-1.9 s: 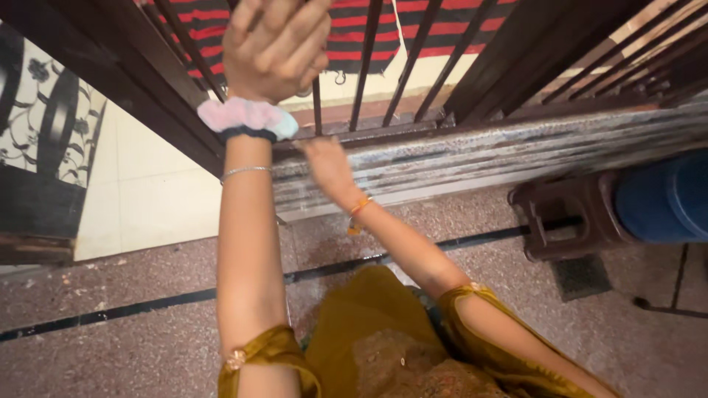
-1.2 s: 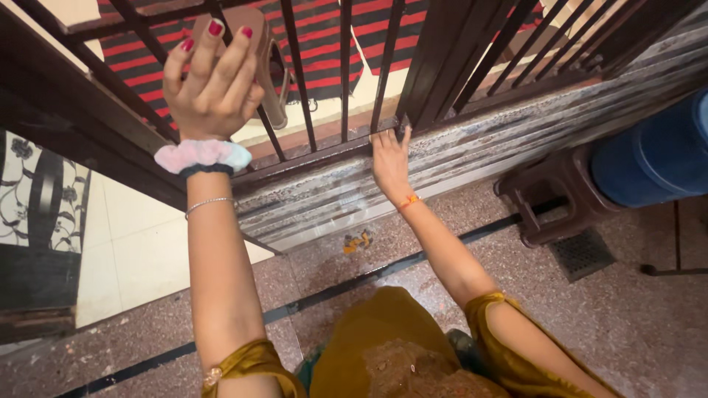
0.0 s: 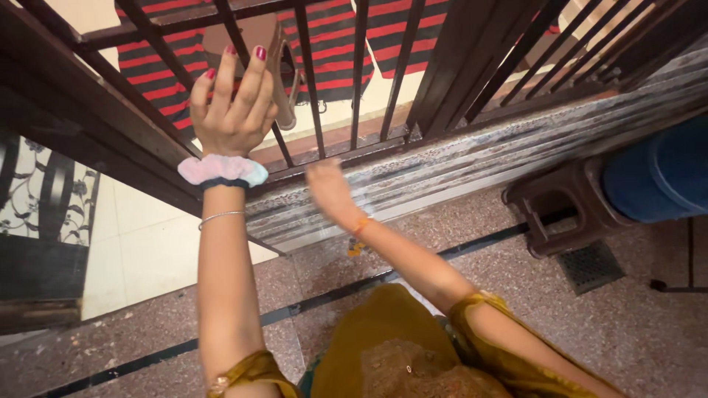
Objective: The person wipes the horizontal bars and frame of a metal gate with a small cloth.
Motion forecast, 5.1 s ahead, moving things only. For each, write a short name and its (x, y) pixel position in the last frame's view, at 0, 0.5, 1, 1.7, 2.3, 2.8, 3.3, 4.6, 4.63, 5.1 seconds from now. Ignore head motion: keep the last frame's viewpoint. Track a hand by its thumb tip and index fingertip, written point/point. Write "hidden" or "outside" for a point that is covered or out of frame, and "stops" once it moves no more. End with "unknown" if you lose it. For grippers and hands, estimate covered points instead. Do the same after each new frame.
small white cloth: hidden hidden hidden (397, 140) (351, 156) (313, 170) (391, 146) hidden hidden hidden
right hand: (314, 181)/(312, 176) (320, 180)/(312, 168) (378, 155)/(381, 142) (380, 154)/(381, 139) (308, 201)/(305, 186) (299, 193)/(286, 176) (377, 170)/(378, 144) (383, 165)/(380, 144) (377, 168)/(376, 145) (278, 203)/(264, 182)

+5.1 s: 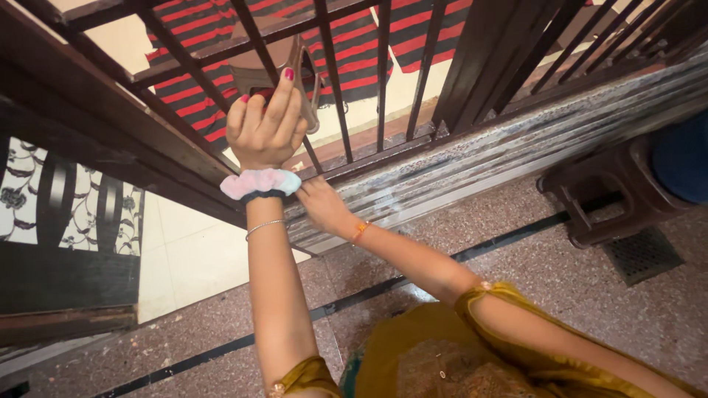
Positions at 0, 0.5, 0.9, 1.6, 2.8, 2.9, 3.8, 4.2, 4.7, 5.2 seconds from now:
small white cloth: hidden (383, 156) (409, 143) hidden hidden hidden hidden hidden (353, 67) (370, 142)
left hand: (295, 107)/(292, 88) (293, 103)/(290, 85) (290, 103)/(286, 84) (291, 110)/(284, 91) (277, 115)/(267, 91) (278, 116)/(269, 94) (286, 114)/(277, 90) (290, 108)/(280, 88) (292, 107)/(288, 87) (298, 106)/(294, 87)
right hand: (310, 208)/(297, 189) (392, 171)/(382, 153) (404, 168)/(398, 147) (304, 217)/(284, 201) (337, 188)/(337, 171) (318, 201)/(313, 179) (414, 255)/(405, 247) (533, 249)/(524, 253) (379, 49)/(369, 31) (380, 126)/(370, 123)

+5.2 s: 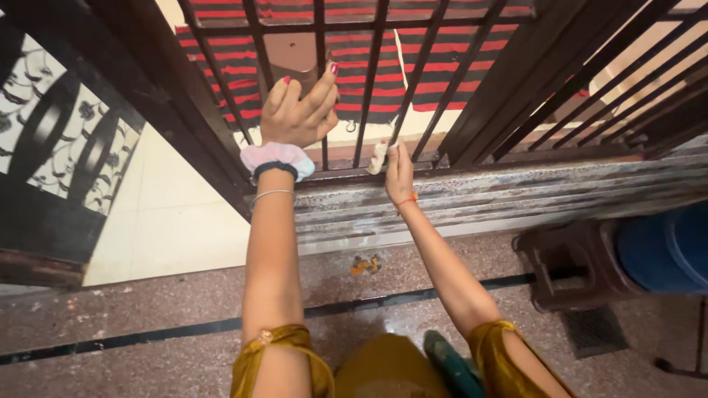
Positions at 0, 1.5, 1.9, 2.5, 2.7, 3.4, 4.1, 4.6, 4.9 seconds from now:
small white cloth: (379, 156) (389, 146) (412, 84) (389, 138) (390, 147) (405, 97) (388, 147) (406, 90) (397, 128)
right hand: (393, 144)/(384, 139) (379, 142)/(385, 128) (387, 80)/(401, 74) (374, 132)/(386, 133) (372, 145)/(385, 146) (417, 89)/(397, 99) (395, 132)/(381, 141) (440, 63)/(412, 55) (416, 106)/(395, 115)

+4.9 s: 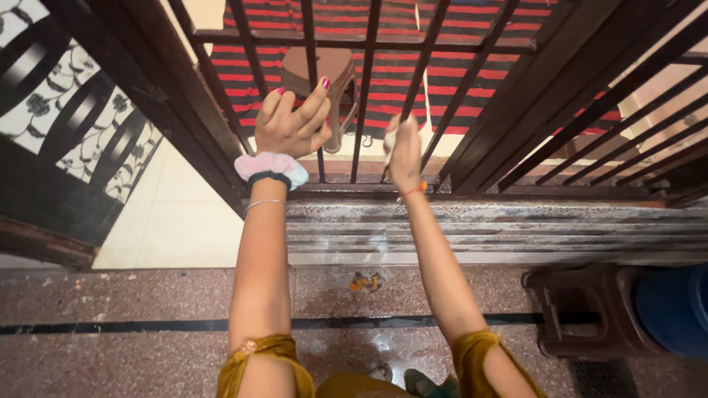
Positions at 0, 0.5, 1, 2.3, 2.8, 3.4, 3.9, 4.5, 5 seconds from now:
small white cloth: (391, 142) (405, 174) (464, 72) (425, 146) (441, 171) hidden hidden hidden hidden
right hand: (410, 121)/(391, 129) (403, 168)/(403, 159) (458, 67)/(453, 68) (432, 132)/(422, 137) (442, 170)/(439, 155) (491, 77)/(482, 78) (456, 120)/(446, 134) (471, 91)/(480, 108) (430, 155)/(450, 144)

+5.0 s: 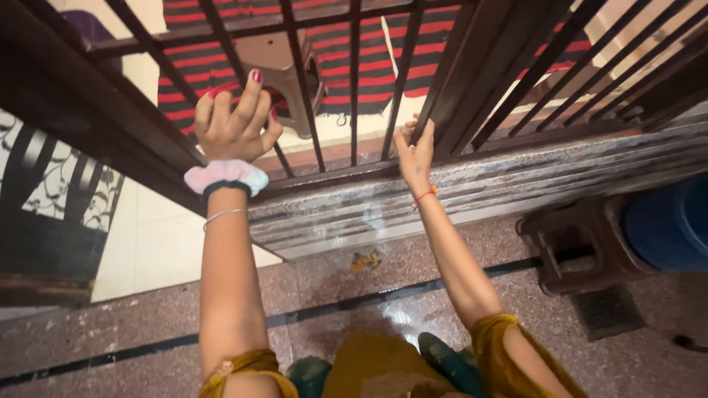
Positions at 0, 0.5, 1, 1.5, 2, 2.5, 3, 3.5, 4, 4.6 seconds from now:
small white cloth: hidden hidden (419, 88) (413, 85) (403, 81) (365, 108) (361, 96) (362, 77) (355, 96) (352, 119)
left hand: (268, 109)/(262, 90) (271, 103)/(264, 84) (269, 101)/(261, 83) (272, 104)/(263, 84) (274, 101)/(266, 81) (282, 102)/(279, 83) (273, 107)/(270, 89) (275, 100)/(268, 81) (274, 102)/(268, 83) (272, 105)/(268, 87)
right hand: (397, 128)/(416, 114) (426, 69)/(424, 91) (418, 87)/(416, 114) (418, 106)/(417, 111) (390, 86)/(396, 54) (345, 112)/(357, 120) (354, 118)/(361, 65) (347, 75)/(354, 69) (345, 92)/(354, 84) (347, 108)/(347, 108)

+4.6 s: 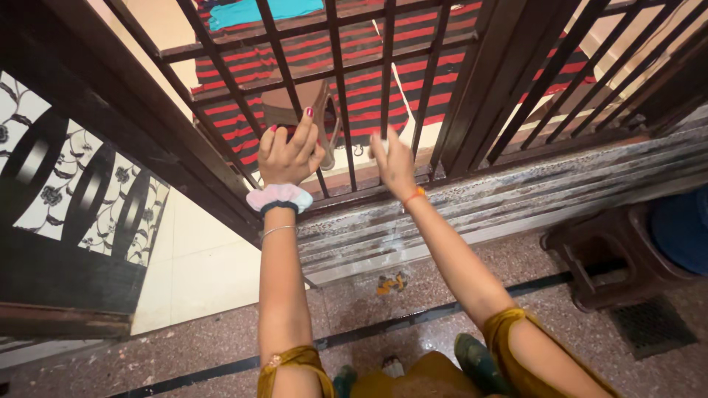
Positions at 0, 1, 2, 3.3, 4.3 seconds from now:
small white cloth: (379, 145) (381, 100) (363, 102) (340, 116) (354, 174)
right hand: (375, 136)/(375, 136) (372, 90)/(376, 93) (360, 106)/(361, 91) (338, 101)/(340, 104) (345, 171)/(352, 164)

